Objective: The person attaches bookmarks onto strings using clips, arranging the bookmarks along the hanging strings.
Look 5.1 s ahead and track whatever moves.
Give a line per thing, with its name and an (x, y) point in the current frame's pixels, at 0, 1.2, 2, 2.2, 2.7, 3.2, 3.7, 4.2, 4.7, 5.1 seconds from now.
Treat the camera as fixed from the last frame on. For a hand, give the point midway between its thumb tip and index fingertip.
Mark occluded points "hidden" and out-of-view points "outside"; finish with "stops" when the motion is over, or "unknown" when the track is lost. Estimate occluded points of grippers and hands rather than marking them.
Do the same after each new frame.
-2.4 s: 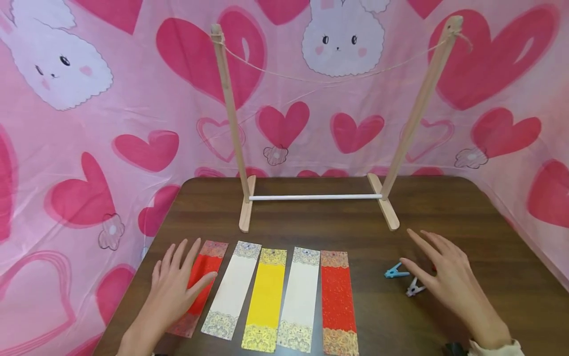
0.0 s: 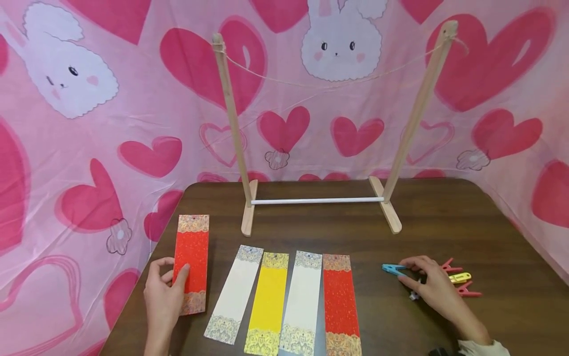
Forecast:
red bookmark: (191, 263) (195, 244) (191, 227) (193, 223) (196, 211) (199, 198) (202, 180) (207, 163) (212, 140) (217, 124)
blue clip: (394, 269) (398, 242) (413, 219) (411, 216) (408, 207) (404, 197) (388, 176) (365, 158) (324, 125) (287, 84)
left hand: (178, 266) (182, 248) (176, 233) (177, 229) (180, 217) (184, 202) (188, 183) (193, 165) (197, 142) (204, 126)
right hand: (401, 275) (410, 247) (426, 224) (425, 221) (422, 210) (418, 199) (400, 178) (377, 161) (334, 125) (295, 76)

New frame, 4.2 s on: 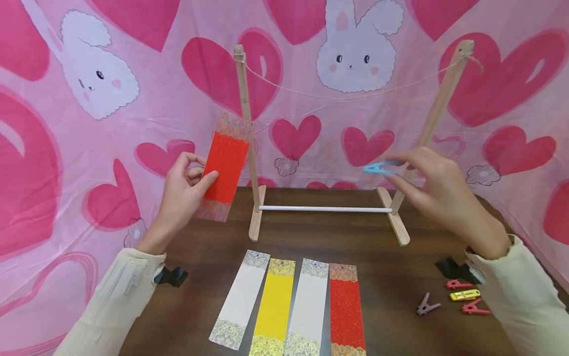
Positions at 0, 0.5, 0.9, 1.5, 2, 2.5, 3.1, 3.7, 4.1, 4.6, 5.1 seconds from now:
red bookmark: (224, 167) (230, 145) (237, 131) (246, 125) (243, 123) (243, 121) (243, 124) (245, 118) stops
blue clip: (378, 169) (339, 135) (305, 95) (271, 67) (265, 61) (259, 64) stops
left hand: (208, 169) (213, 146) (221, 131) (229, 125) (227, 123) (227, 122) (227, 134) (211, 158) (207, 172) (224, 209) (235, 234)
right hand: (390, 172) (349, 135) (312, 87) (279, 58) (269, 50) (264, 53) (276, 74) (306, 101) (320, 127) (355, 174) (391, 218)

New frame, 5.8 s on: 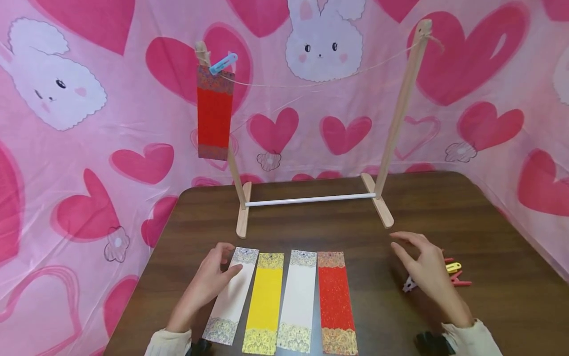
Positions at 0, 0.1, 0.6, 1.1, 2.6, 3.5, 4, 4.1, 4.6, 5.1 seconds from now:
white bookmark: (232, 295) (232, 295) (236, 296) (236, 296) (237, 272) (238, 271) (237, 269) (238, 267) (238, 260) (238, 249)
gray clip: (409, 285) (409, 285) (409, 285) (409, 285) (404, 283) (396, 277) (397, 258) (394, 256) (392, 242) (390, 234)
left hand: (235, 260) (237, 258) (239, 263) (238, 277) (232, 250) (232, 250) (231, 247) (232, 244) (233, 237) (234, 226)
right hand: (394, 242) (396, 245) (408, 257) (407, 259) (400, 269) (402, 280) (403, 261) (402, 259) (400, 246) (398, 236)

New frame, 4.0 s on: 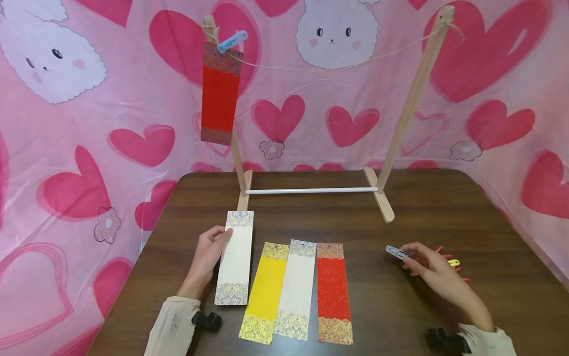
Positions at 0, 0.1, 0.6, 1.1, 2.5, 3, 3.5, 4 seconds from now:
white bookmark: (235, 257) (237, 255) (237, 249) (238, 237) (233, 198) (235, 182) (248, 154) (252, 135)
gray clip: (397, 253) (395, 251) (394, 237) (393, 228) (375, 176) (369, 149) (346, 113) (302, 79)
left hand: (230, 235) (231, 232) (233, 225) (235, 214) (229, 174) (231, 157) (241, 130) (245, 108)
right hand: (403, 257) (402, 254) (402, 242) (401, 231) (383, 179) (377, 153) (354, 113) (313, 72)

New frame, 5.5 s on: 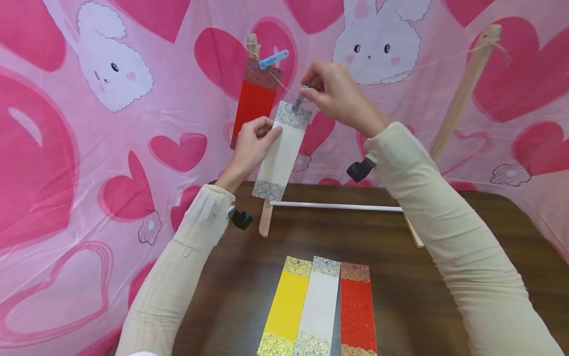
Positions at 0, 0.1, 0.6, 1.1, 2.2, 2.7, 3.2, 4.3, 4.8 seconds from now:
white bookmark: (282, 152) (281, 153) (284, 154) (298, 147) (297, 142) stops
left hand: (281, 128) (280, 129) (280, 130) (282, 135) (269, 163) (273, 187) (273, 209) (282, 249) (284, 256)
right hand: (302, 86) (301, 87) (298, 92) (314, 82) (377, 132) (389, 161) (406, 192) (462, 249) (486, 270)

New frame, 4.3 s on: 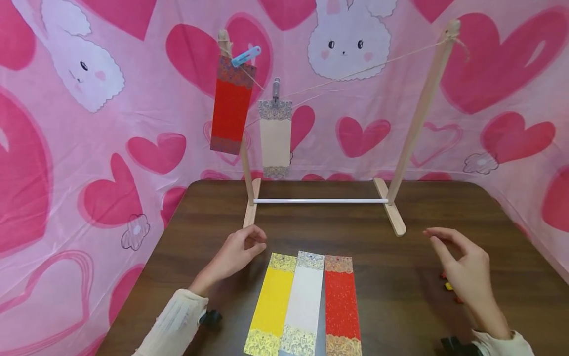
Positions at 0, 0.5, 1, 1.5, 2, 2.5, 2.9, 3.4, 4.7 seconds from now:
yellow bookmark: (273, 303) (273, 303) (273, 303) (273, 304) (277, 312) (290, 313) (300, 321) (291, 309) (269, 312)
white bookmark: (305, 301) (305, 301) (305, 301) (305, 301) (311, 303) (324, 299) (334, 296) stops
red bookmark: (341, 305) (341, 305) (341, 305) (341, 305) (343, 305) (356, 299) (365, 291) stops
yellow clip: (449, 286) (449, 286) (449, 286) hidden hidden hidden hidden (446, 267) (443, 263)
red clip: (444, 275) (444, 275) (449, 274) (444, 262) (443, 261) (442, 260) (442, 259) stops
left hand: (265, 246) (267, 252) (270, 259) (274, 266) (275, 274) (272, 284) (277, 290) (267, 276) (267, 267)
right hand: (433, 236) (455, 255) (452, 269) (443, 270) (443, 269) (441, 270) (442, 269) (445, 279) (455, 272)

